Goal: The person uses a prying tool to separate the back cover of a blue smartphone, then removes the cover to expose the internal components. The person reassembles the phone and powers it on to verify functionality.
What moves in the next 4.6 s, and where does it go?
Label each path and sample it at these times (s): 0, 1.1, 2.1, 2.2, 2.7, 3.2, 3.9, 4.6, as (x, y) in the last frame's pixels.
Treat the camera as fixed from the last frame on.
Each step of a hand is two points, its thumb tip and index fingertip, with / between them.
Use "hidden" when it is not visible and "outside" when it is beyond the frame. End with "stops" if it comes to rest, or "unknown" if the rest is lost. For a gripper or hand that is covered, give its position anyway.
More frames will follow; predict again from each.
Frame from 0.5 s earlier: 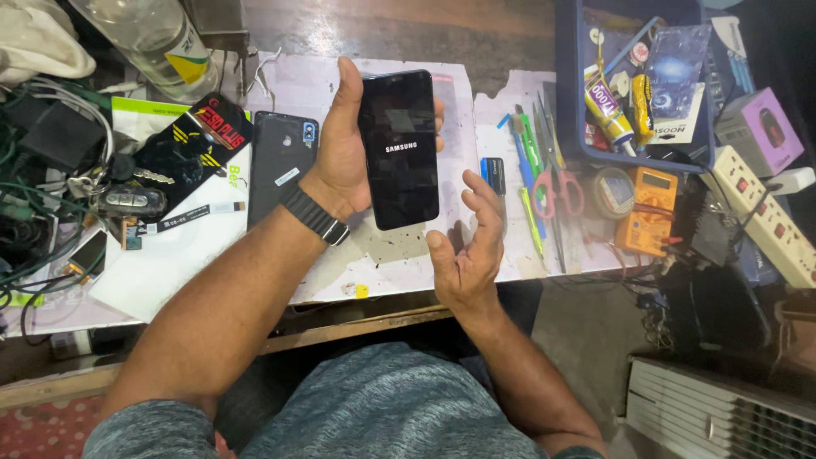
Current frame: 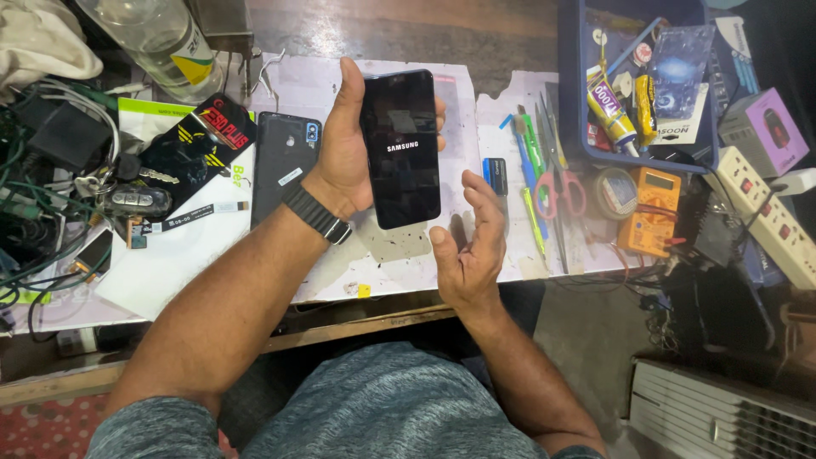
right hand: (436, 229)/(470, 190) (456, 173)/(388, 174) stops

